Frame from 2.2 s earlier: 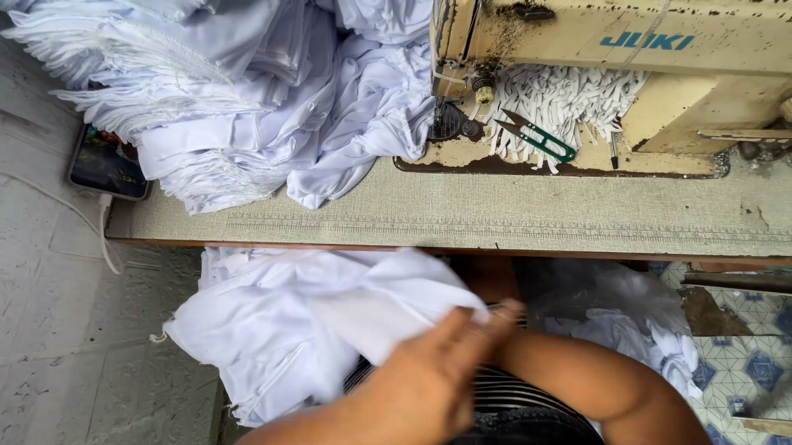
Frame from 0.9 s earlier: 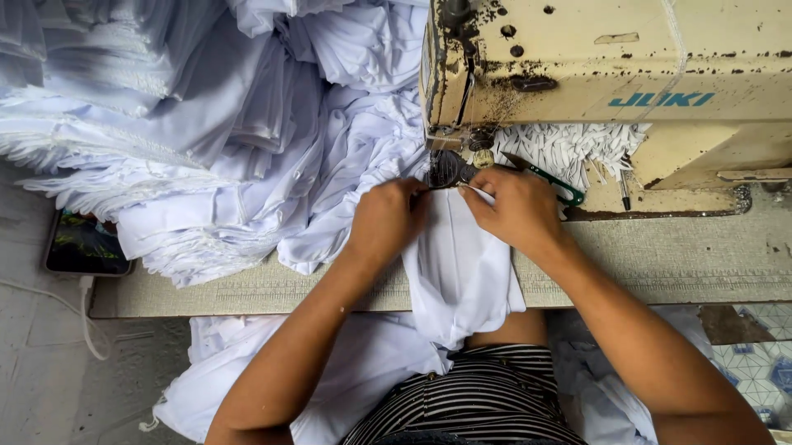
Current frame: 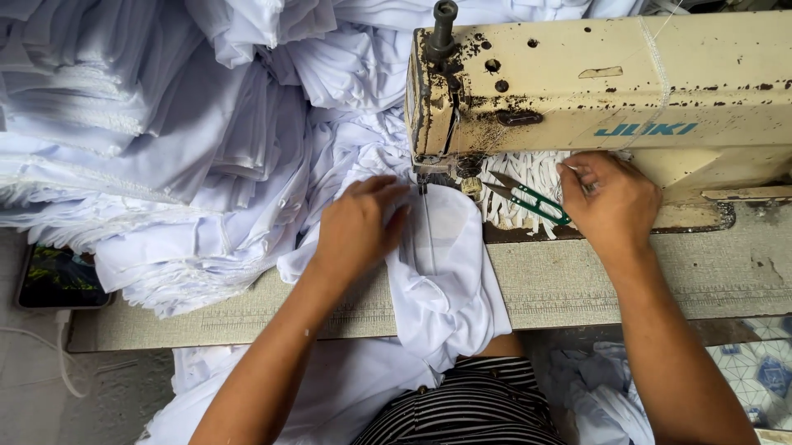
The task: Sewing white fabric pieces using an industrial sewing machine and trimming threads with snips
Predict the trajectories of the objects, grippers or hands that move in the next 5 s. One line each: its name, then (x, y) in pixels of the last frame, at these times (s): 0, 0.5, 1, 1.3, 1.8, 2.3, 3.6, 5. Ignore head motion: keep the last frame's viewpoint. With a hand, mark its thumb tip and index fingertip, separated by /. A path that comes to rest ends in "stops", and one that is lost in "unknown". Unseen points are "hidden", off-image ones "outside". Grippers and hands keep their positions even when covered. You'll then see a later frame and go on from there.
white elastic strip: (579, 179) (496, 281) (377, 268) (409, 273) (428, 327) (431, 287) (426, 231) hidden
left hand: (410, 207)/(413, 187) (482, 338)/(517, 291) (252, 294)/(249, 285) (285, 267)/(288, 270) (424, 298)/(429, 259) (419, 261)/(428, 248) (400, 202)/(413, 197) (456, 225)/(439, 180)
right hand: (565, 167)/(569, 164) (542, 316)/(539, 302) (530, 255)/(527, 243) (542, 236)/(537, 231) (427, 302)/(429, 290) (442, 256)/(433, 251) (456, 195)/(437, 199) (702, 188)/(700, 199)

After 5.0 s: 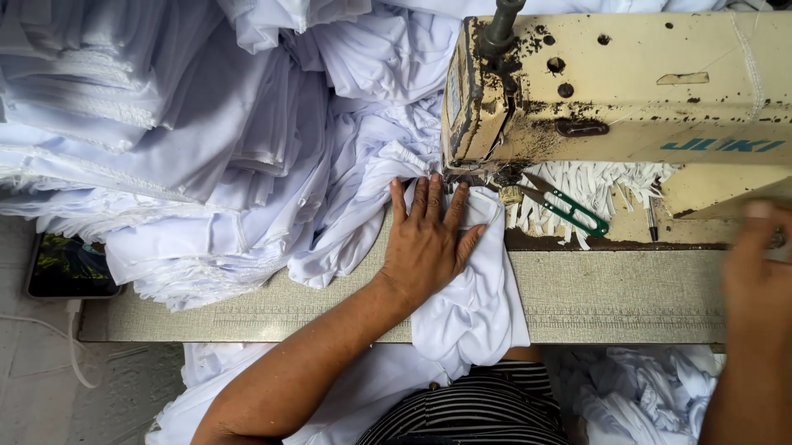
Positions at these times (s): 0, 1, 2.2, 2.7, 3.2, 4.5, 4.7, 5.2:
white fabric sleeve: (470, 284) (424, 281) (392, 282) (387, 286) (391, 275) (371, 268) (388, 261) (384, 276)
green thread snips: (567, 206) (508, 193) (562, 225) stops
left hand: (485, 232)/(468, 181) (447, 221)/(455, 208) (450, 259)/(445, 239) (440, 375)/(472, 342) (430, 276)/(455, 250) (480, 262)/(477, 237) (451, 272)/(437, 276) (462, 362)/(453, 338)
right hand: (761, 207)/(756, 218) (502, 204)/(518, 200) (426, 351)/(441, 345) (478, 339)/(478, 278) (453, 346)/(442, 336) (437, 342)/(437, 336) (475, 325)/(467, 327) (477, 342)/(470, 339)

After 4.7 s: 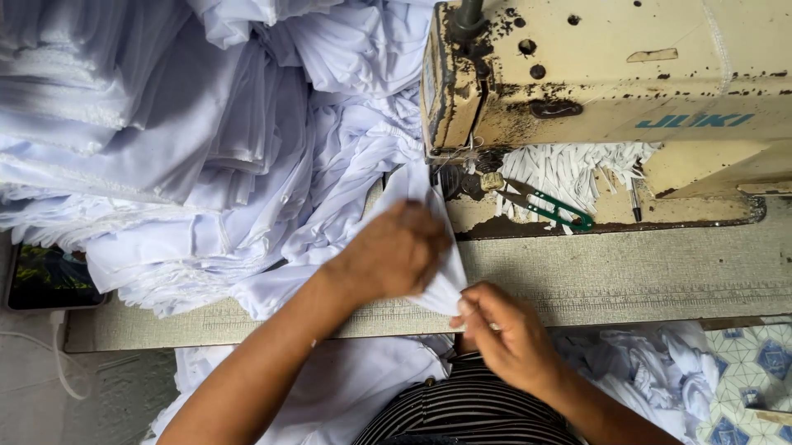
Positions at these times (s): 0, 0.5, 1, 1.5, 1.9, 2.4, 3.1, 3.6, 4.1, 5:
white fabric sleeve: (377, 247) (378, 264) (367, 230) (368, 223) (372, 225) (382, 261) (370, 238) (365, 214) (368, 243) (372, 232)
left hand: (443, 258)/(429, 263) (457, 347)/(447, 324) (426, 249)/(442, 237) (391, 234)/(397, 218) (459, 291)/(471, 263) (441, 348)/(458, 330) (428, 264)/(446, 240) (395, 220)/(407, 208) (454, 288)/(417, 301) (420, 298)/(414, 283)
right hand: (468, 309)/(461, 312) (471, 326)/(464, 324) (456, 291)/(439, 284) (439, 228)/(427, 215) (414, 335)/(410, 313) (463, 309)/(459, 264) (447, 324)/(434, 311) (439, 223)/(427, 220) (446, 336)/(438, 320) (441, 257)/(429, 258)

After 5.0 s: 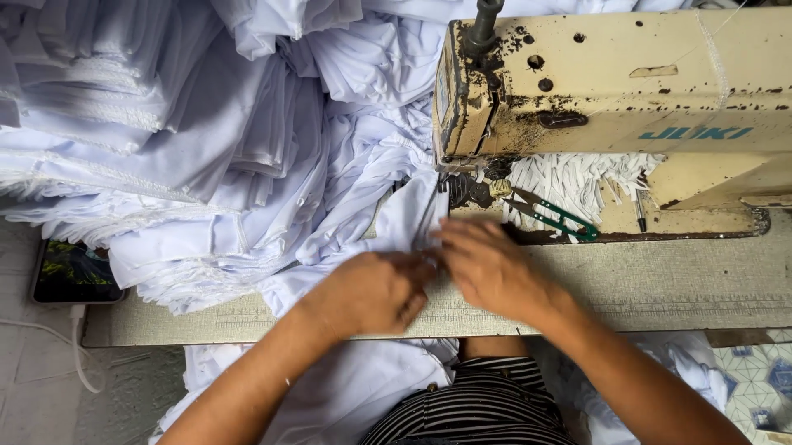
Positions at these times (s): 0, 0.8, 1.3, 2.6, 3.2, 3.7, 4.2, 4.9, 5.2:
white fabric sleeve: (384, 235) (380, 208) (347, 257) stops
white fabric sleeve: hidden hidden (293, 402) (335, 396) (366, 404) (385, 411) (368, 427) (396, 409) (446, 364)
left hand: (430, 300)/(424, 285) (425, 209)/(432, 198) (387, 314)/(399, 294) (318, 410)/(341, 405) outside outside outside/(309, 438) (277, 415)/(276, 355) (503, 432)/(499, 350)
right hand: (451, 260)/(439, 261) (449, 249)/(435, 247) (455, 411)/(441, 393) (442, 378)/(445, 376) (423, 380)/(423, 378) (427, 397)/(410, 386) outside outside (486, 399)/(472, 356)

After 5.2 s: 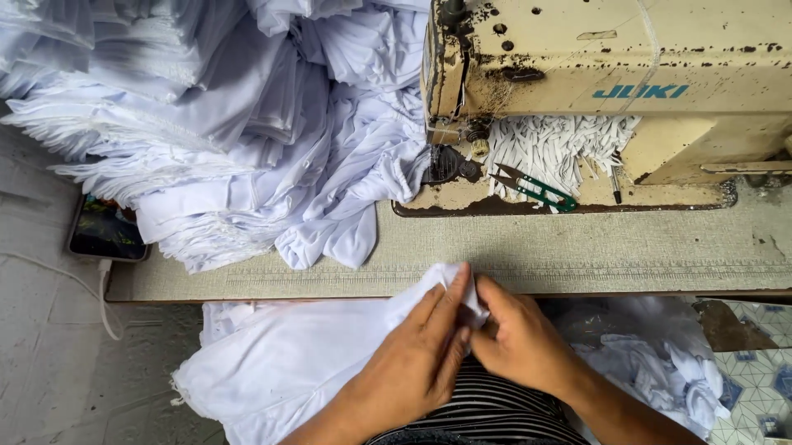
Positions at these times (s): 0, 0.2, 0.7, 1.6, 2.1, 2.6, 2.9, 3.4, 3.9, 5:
white fabric sleeve: (427, 303) (462, 320) (451, 251) stops
white elastic strip: hidden hidden hidden (532, 177) (475, 217) (413, 215) (431, 290) (425, 289) (443, 225) (441, 202)
left hand: (469, 334)/(465, 265) (435, 292)/(423, 288) (413, 164)/(412, 160) (486, 260)/(490, 214) (347, 262)/(360, 284) (283, 225)/(293, 226) (419, 255)/(421, 227) (424, 242)/(433, 223) (428, 166)/(429, 169) (418, 169)/(427, 170)
right hand: (462, 329)/(449, 290) (471, 291)/(484, 306) (444, 156)/(457, 159) (512, 242)/(510, 246) (601, 180)/(604, 175) (542, 188)/(534, 183) (450, 254)/(440, 249) (432, 247)/(425, 239) (445, 171)/(444, 170) (467, 174)/(450, 176)

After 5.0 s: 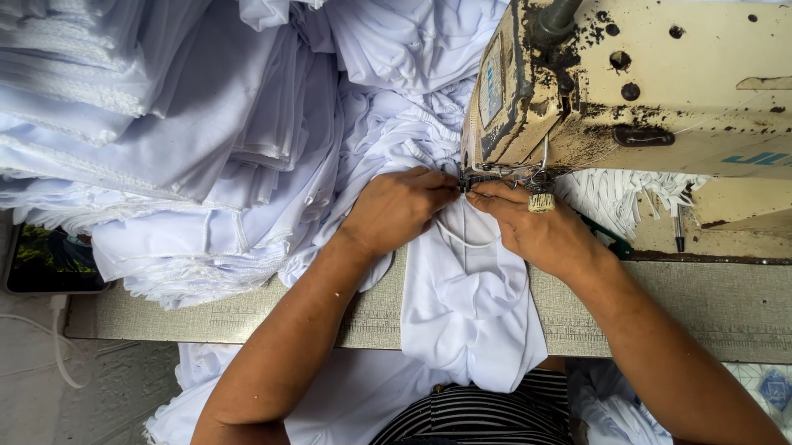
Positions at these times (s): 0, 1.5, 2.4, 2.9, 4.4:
white fabric sleeve: (470, 294) (469, 296) (421, 293) (420, 296) (390, 292)
green thread snips: (599, 231) (599, 231) (526, 211) (538, 205) (582, 230)
left hand: (442, 200)/(453, 201) (498, 240)/(478, 184) (466, 222)/(475, 210) (464, 243)/(476, 209) (453, 391)/(488, 355)

